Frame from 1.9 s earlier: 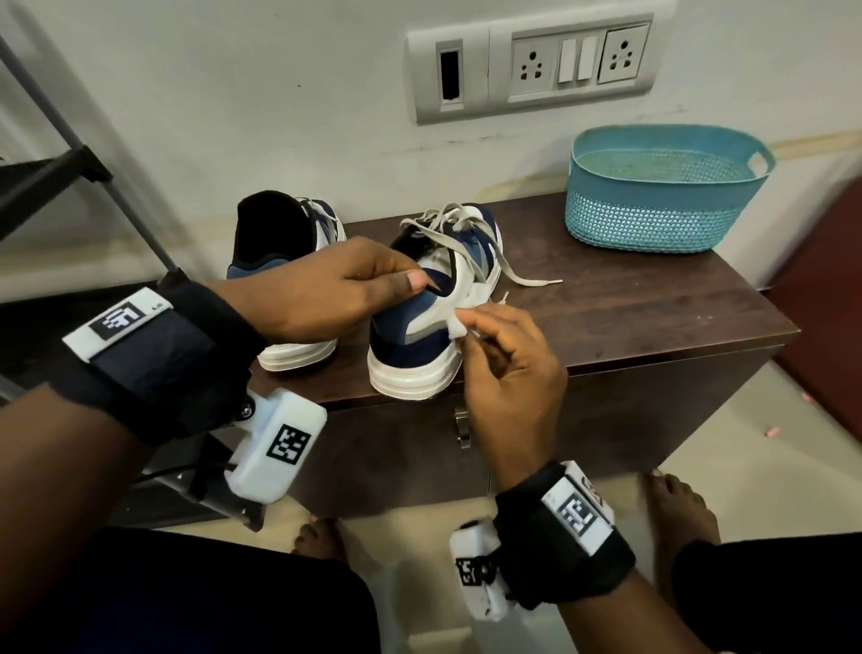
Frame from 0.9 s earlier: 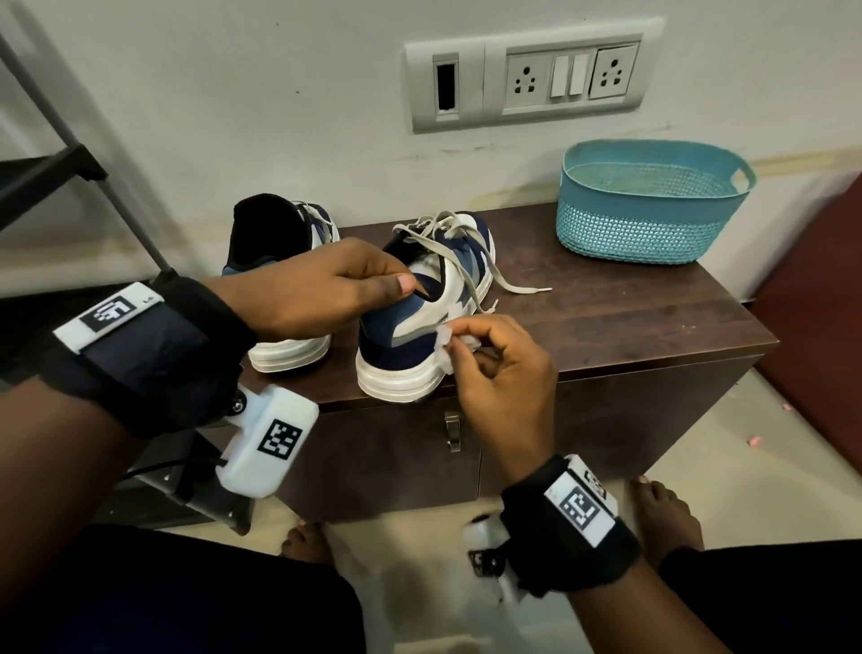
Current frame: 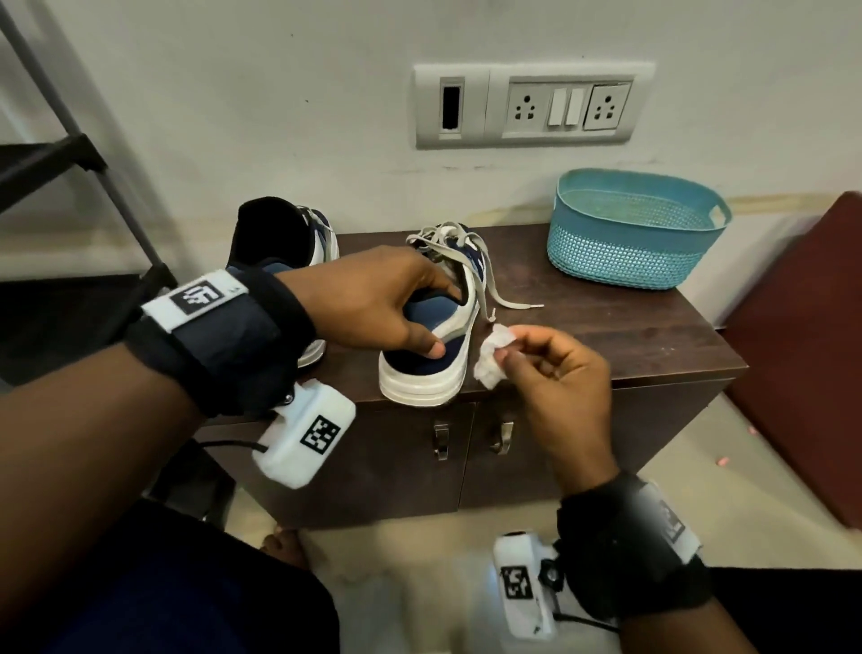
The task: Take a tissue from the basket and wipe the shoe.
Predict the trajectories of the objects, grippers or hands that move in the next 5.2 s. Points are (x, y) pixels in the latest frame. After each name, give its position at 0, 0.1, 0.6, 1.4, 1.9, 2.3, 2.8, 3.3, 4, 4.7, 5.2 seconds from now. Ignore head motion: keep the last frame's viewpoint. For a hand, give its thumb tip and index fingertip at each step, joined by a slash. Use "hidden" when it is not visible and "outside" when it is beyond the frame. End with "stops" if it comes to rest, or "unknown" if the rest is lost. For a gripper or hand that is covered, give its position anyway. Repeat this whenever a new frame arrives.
navy and white laced sneaker: (436, 307) (445, 308) (457, 306) (457, 303) (455, 304) (450, 303) (446, 303) (456, 314) (472, 304) (464, 294) (452, 309)
crumpled white tissue: (493, 355) (512, 345) (494, 347) (499, 341) (492, 359) (477, 359) (473, 361) (537, 349) (525, 350) (599, 352) (623, 291)
left hand: (445, 350)/(453, 316) (471, 342)/(467, 316) (491, 335)/(485, 307) (492, 330)/(480, 306) (488, 333)/(478, 307) (491, 327)/(471, 310) (495, 322)/(468, 309) (489, 292)/(487, 276) (509, 276)/(494, 298) (527, 318)/(512, 298) (439, 327)/(418, 307)
right hand: (498, 353)/(503, 334) (516, 343)/(519, 326) (503, 349)/(501, 332) (504, 346)/(502, 330) (496, 367)/(494, 349) (476, 389)/(464, 370) (496, 374)/(486, 361) (554, 363)/(552, 346) (517, 358)/(523, 349) (601, 354)/(608, 342) (633, 291)/(647, 276)

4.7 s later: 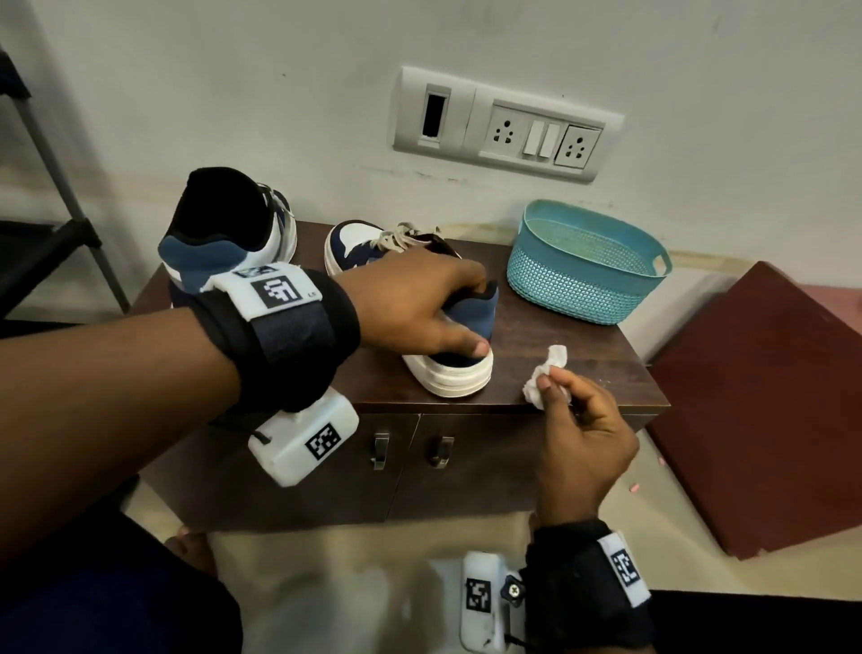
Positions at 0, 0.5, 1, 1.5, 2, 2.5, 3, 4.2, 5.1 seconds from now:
navy and white laced sneaker: (424, 303) (411, 317) (405, 312) (401, 312) (397, 312) (395, 310) (396, 311) (458, 341) (459, 343)
crumpled white tissue: (545, 376) (575, 322) (534, 308) (464, 307) (477, 331) (429, 303) (427, 276) (541, 275) (492, 263)
left hand: (483, 336)/(471, 314) (396, 335)/(377, 310) (390, 323)/(351, 299) (390, 317)/(356, 299) (388, 317)/(356, 301) (389, 315)/(357, 300) (389, 318)/(357, 300) (441, 281)/(439, 275) (467, 249)/(459, 282)
right hand: (547, 379)/(555, 368) (584, 322)/(598, 311) (535, 310)/(546, 298) (476, 314)/(477, 304) (487, 328)/(486, 316) (427, 320)/(423, 308) (443, 283)/(443, 267) (549, 282)/(545, 260) (499, 271)/(497, 249)

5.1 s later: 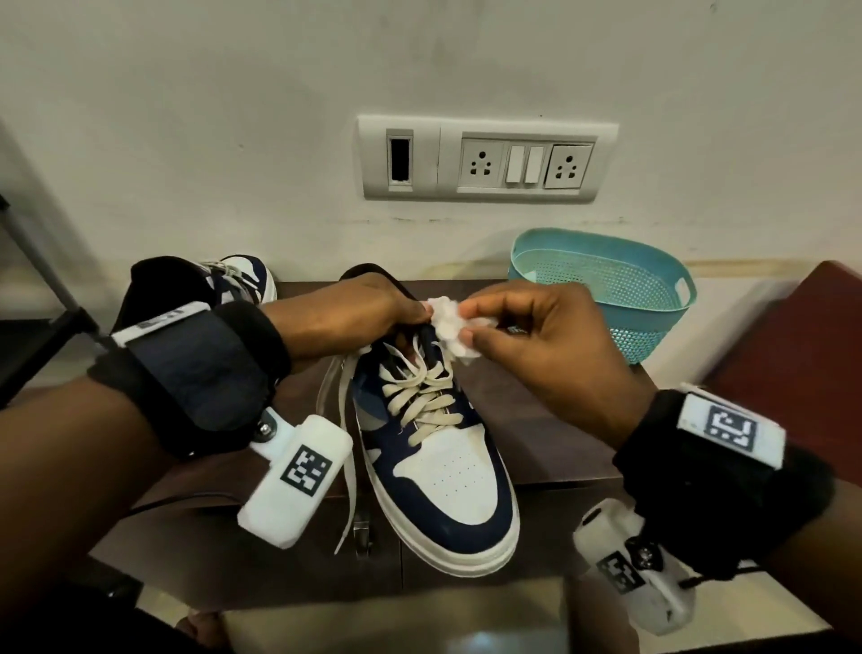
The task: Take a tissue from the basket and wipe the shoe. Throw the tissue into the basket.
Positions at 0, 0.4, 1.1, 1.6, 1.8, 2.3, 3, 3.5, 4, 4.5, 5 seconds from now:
navy and white laced sneaker: (428, 421) (426, 425) (422, 425) (418, 424) (419, 425) (418, 422) (417, 421) (418, 422) (419, 425) (400, 444) (415, 421)
crumpled white tissue: (454, 328) (437, 329) (449, 372) (440, 379) (465, 422) (486, 413) (430, 358) (445, 376) (512, 347) (487, 306) (461, 264)
left hand: (431, 309)/(423, 350) (423, 322)/(426, 357) (418, 309)/(407, 356) (417, 308)/(414, 358) (416, 308)/(411, 356) (413, 308)/(412, 362) (414, 307)/(413, 361) (417, 308)/(418, 362) (402, 357)/(396, 361) (393, 335)/(396, 342) (391, 331)/(358, 349)
right hand: (464, 335)/(457, 312) (447, 327)/(431, 322) (452, 398)/(441, 386) (445, 374)/(433, 369) (476, 426)/(458, 424) (494, 418)/(477, 421) (435, 353)/(420, 352) (447, 367)/(430, 369) (513, 349)/(502, 346) (381, 408)/(365, 412) (458, 254)/(442, 250)

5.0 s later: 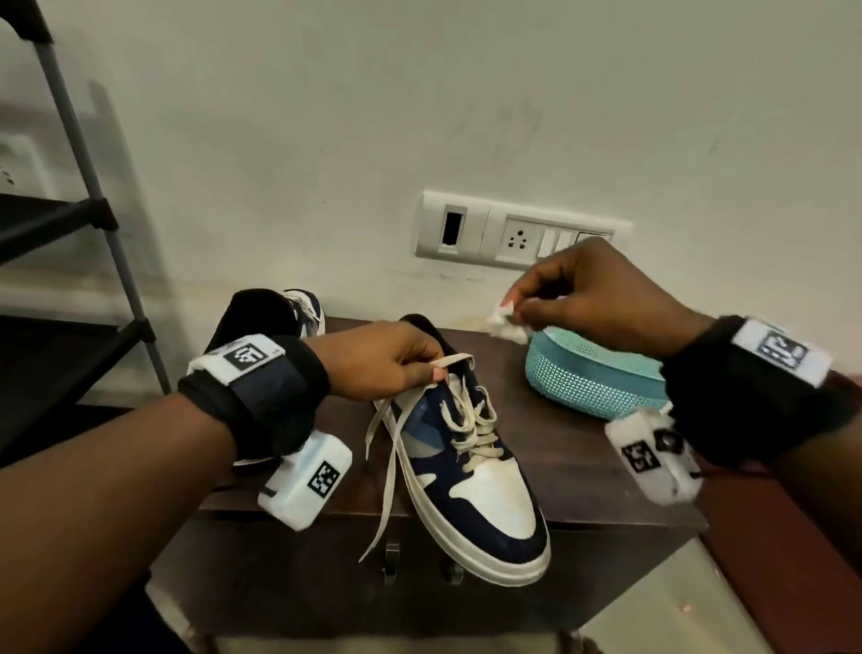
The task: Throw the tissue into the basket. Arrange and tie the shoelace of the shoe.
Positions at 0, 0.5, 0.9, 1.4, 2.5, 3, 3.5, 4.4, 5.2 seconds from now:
navy and white laced sneaker: (465, 452) (461, 452) (475, 454) (394, 399) (429, 446) (412, 443) (424, 444) (446, 456) (467, 453)
left hand: (449, 373)/(423, 385) (448, 382)/(431, 390) (447, 427)/(448, 394) (390, 346)/(380, 356) (412, 371)/(403, 351) (408, 388)/(413, 344) (490, 351)/(436, 418) (425, 385)/(442, 408) (498, 392)/(488, 386)
right hand: (517, 318)/(507, 314) (508, 276)/(500, 273) (579, 336)/(576, 340) (507, 375)/(498, 383) (460, 371)/(477, 370) (445, 426)/(483, 432) (481, 462)/(440, 352) (479, 540)/(501, 388) (464, 537)/(506, 440)

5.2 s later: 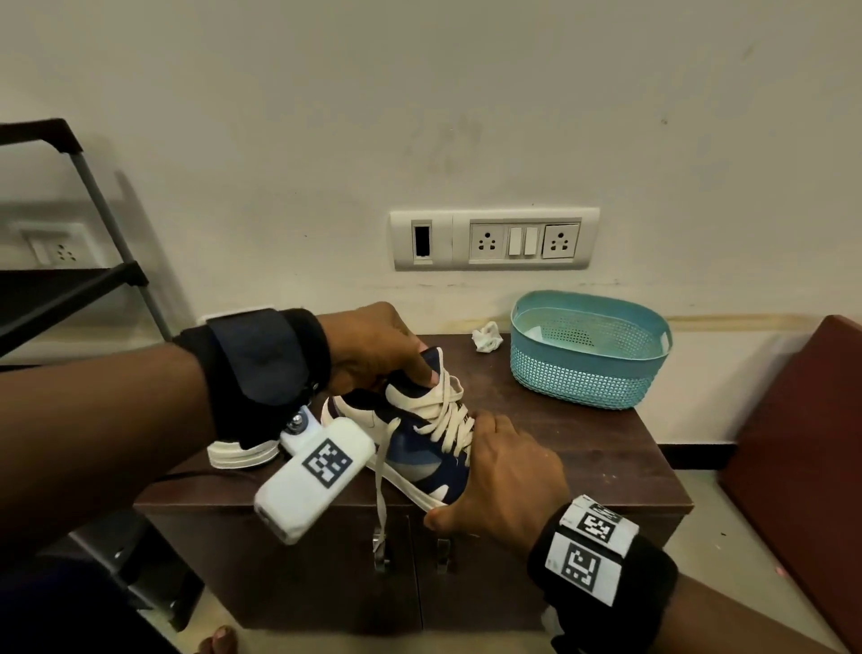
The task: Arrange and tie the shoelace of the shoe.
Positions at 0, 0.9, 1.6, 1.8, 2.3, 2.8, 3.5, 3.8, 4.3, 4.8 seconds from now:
navy and white laced sneaker: (420, 442) (401, 454) (390, 449) (391, 446) (396, 443) (399, 441) (405, 438) (422, 415) (410, 409) (415, 404)
left hand: (437, 383)/(435, 380) (414, 387)/(406, 387) (393, 359)/(390, 380) (393, 357)/(393, 374) (402, 354)/(391, 370) (396, 353)/(378, 375) (401, 346)/(388, 368) (407, 332)/(392, 363) (401, 334)/(395, 369) (398, 335)/(403, 367)
right hand: (422, 519)/(470, 430) (434, 458)/(448, 456) (425, 393)/(432, 390) (427, 368)/(435, 373) (412, 416)/(414, 418) (419, 403)/(418, 396) (412, 390)/(417, 393) (449, 356)/(445, 362) (416, 401)/(431, 405) (432, 379)/(433, 384)

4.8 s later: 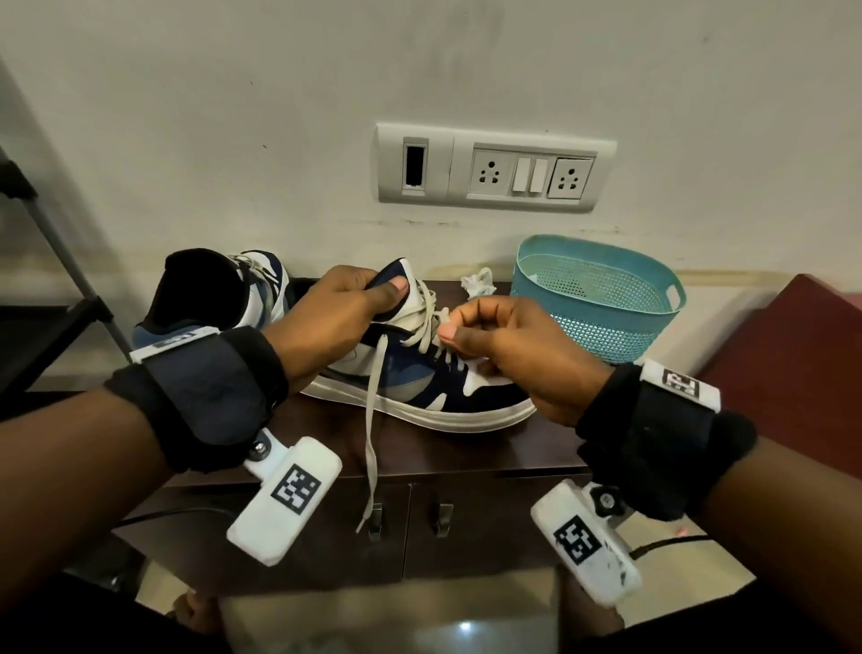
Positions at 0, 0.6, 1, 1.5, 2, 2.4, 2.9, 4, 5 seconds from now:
navy and white laced sneaker: (424, 361) (422, 344) (414, 345) (428, 308) (428, 332) (424, 330) (423, 332) (433, 347) (436, 361)
left hand: (405, 278)/(407, 317) (385, 273)/(399, 297) (431, 289)/(452, 308) (419, 262)/(428, 305) (407, 288)/(422, 319) (408, 271)/(433, 302) (407, 271)/(431, 304) (400, 279)/(422, 307) (404, 282)/(411, 313)
right hand: (445, 332)/(446, 339) (452, 325)/(454, 332) (453, 340)/(458, 349) (465, 320)/(469, 327) (463, 348)/(457, 341) (431, 351)/(442, 347) (441, 341)/(450, 350) (460, 329)/(471, 336) (441, 311)/(438, 300)

